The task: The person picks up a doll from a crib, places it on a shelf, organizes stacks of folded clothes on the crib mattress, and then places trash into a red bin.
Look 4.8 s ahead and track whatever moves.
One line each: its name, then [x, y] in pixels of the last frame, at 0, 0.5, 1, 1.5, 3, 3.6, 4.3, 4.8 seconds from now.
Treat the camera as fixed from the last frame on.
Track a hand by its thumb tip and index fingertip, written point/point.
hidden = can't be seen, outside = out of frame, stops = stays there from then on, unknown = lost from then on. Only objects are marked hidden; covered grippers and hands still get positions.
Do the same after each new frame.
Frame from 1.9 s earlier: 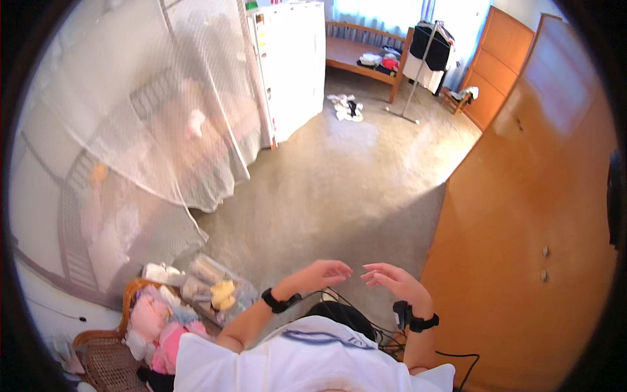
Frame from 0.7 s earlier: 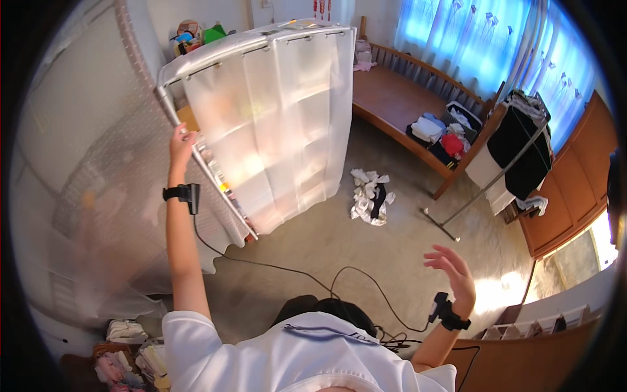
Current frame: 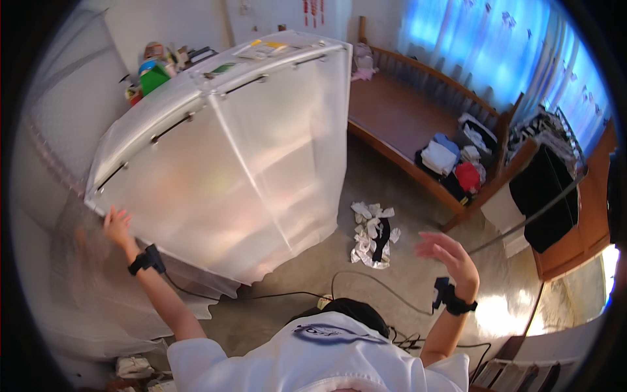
translucent white wardrobe curtain: [191, 196] [215, 211] [215, 211] [215, 211] [215, 211] hidden hidden hidden
left hand: [111, 205]/[113, 204] [131, 228]/[138, 230] [334, 180]/[334, 186] [347, 252]/[338, 258] [381, 118]/[380, 119] [327, 102]/[326, 103] [334, 80]/[334, 82] [319, 72]/[318, 74]
right hand: [434, 242]/[424, 232] [439, 207]/[427, 200] [480, 188]/[471, 184] [477, 211]/[471, 209] [475, 110]/[470, 107] [421, 74]/[416, 73] [373, 58]/[370, 59] [355, 60]/[353, 61]

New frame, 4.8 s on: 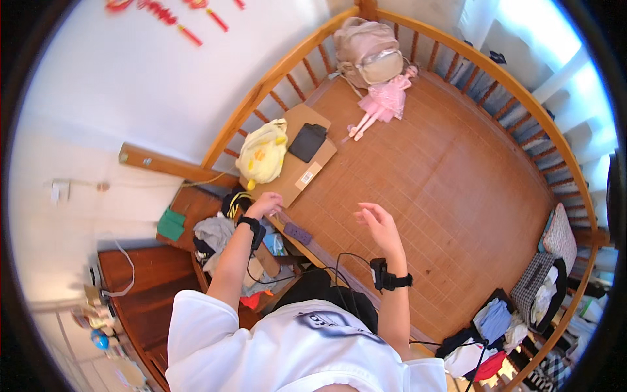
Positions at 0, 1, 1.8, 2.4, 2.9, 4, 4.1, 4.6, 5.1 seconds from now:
doll in pink dress: [386, 99] [383, 99] [379, 152] [374, 211] [389, 221] [382, 237] [380, 241] [381, 254] [375, 245]
left hand: [281, 197]/[282, 198] [356, 147]/[352, 137] [363, 232]/[363, 238] [369, 135]/[386, 147] [391, 150]/[393, 148] [390, 187]/[395, 176] [392, 198]/[399, 187] [394, 239]/[406, 222] [386, 208]/[391, 191]
right hand: [365, 209]/[359, 203] [367, 219]/[369, 218] [361, 206]/[360, 202] [371, 291]/[371, 272] [389, 286]/[387, 275] [372, 272]/[382, 247] [371, 273]/[380, 247] [378, 281]/[374, 259] [373, 289]/[375, 264]

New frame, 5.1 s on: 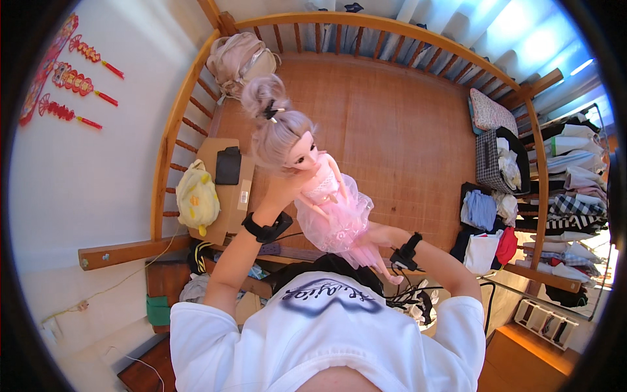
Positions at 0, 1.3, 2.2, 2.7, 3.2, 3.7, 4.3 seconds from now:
doll in pink dress: [327, 199] [311, 197] [254, 146] [227, 118] stops
left hand: [316, 164]/[312, 149] [298, 159]/[294, 144] [237, 128]/[232, 121] [220, 111]/[205, 107] [207, 115]/[202, 114] [213, 128]/[203, 131] [266, 177]/[266, 172]
right hand: [354, 243]/[342, 224] [348, 228]/[335, 233] [318, 190]/[316, 176] [336, 198]/[338, 190] [348, 209]/[349, 208] [344, 209]/[345, 208] [316, 202]/[319, 200]

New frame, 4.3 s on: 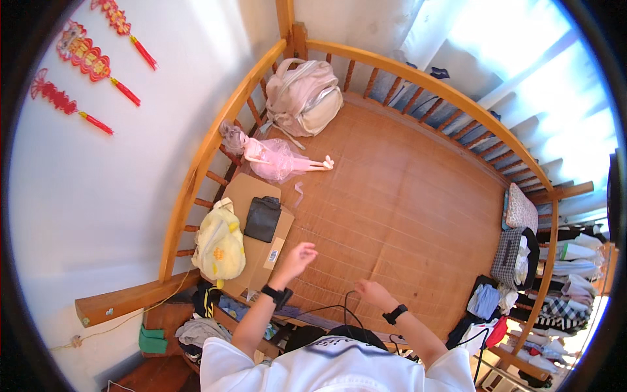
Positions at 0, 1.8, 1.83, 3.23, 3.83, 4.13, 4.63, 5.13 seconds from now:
small pale pink folded garment: [506, 307] [506, 307] [506, 307] [511, 303] [529, 333] [526, 328] [517, 324] [503, 298]
left hand: [313, 252]/[313, 244] outside/[445, 391] [448, 391]/[449, 389] [505, 308]/[504, 306] [535, 329]/[535, 327] [526, 322]/[525, 320] [517, 321]/[516, 321] [497, 298]/[497, 296]
right hand: [358, 287]/[360, 284] outside outside [504, 351]/[502, 348] [523, 335]/[524, 325] [527, 332]/[528, 325] [514, 330]/[515, 326] [508, 338]/[508, 334]

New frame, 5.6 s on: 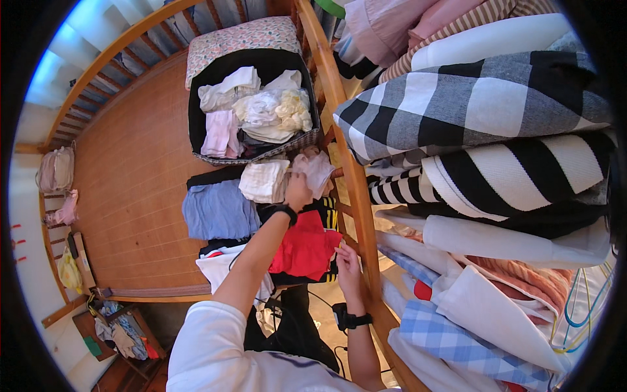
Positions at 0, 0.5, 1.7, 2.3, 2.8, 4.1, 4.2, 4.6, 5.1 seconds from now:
left hand: [312, 184]/[307, 173] [305, 223]/[302, 214] outside outside outside outside outside outside [304, 351]/[300, 346]
right hand: [341, 255]/[344, 244] [323, 264]/[323, 251] [309, 329]/[301, 319] [380, 337]/[379, 329] [370, 335]/[370, 331] [350, 353]/[346, 347] [347, 348]/[343, 342] [323, 334]/[321, 320] [326, 275]/[338, 258]

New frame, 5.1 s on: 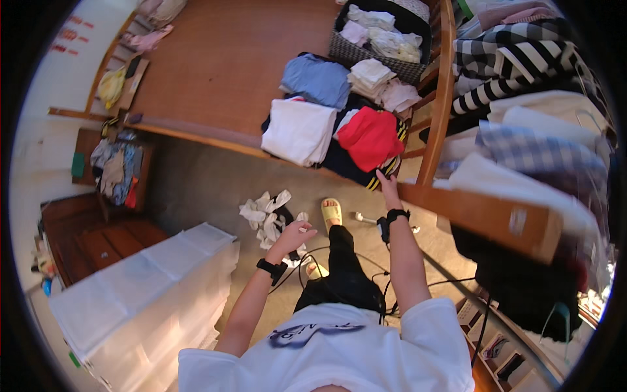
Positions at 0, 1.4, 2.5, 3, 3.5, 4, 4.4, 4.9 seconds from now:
red shorts: [370, 137] [383, 144] [240, 110] [136, 143] [80, 160] [101, 160] [95, 160] [97, 167]
folded navy clothes stack with yellow stripes: [358, 167] [368, 130] [196, 117] [137, 170] [88, 165] [102, 152] [94, 154] [94, 154]
left hand: [318, 229]/[312, 226] [374, 141]/[357, 131] [219, 128]/[187, 128] [138, 158]/[134, 162] [86, 172]/[85, 174] [114, 156]/[110, 164] [112, 158]/[106, 168] [107, 167]/[104, 169]
right hand: [379, 168]/[389, 169] [380, 171]/[388, 174] [287, 117]/[281, 122] [158, 128]/[164, 128] [93, 148]/[97, 142] [115, 151]/[119, 142] [110, 133]/[114, 132] [131, 149]/[136, 149]

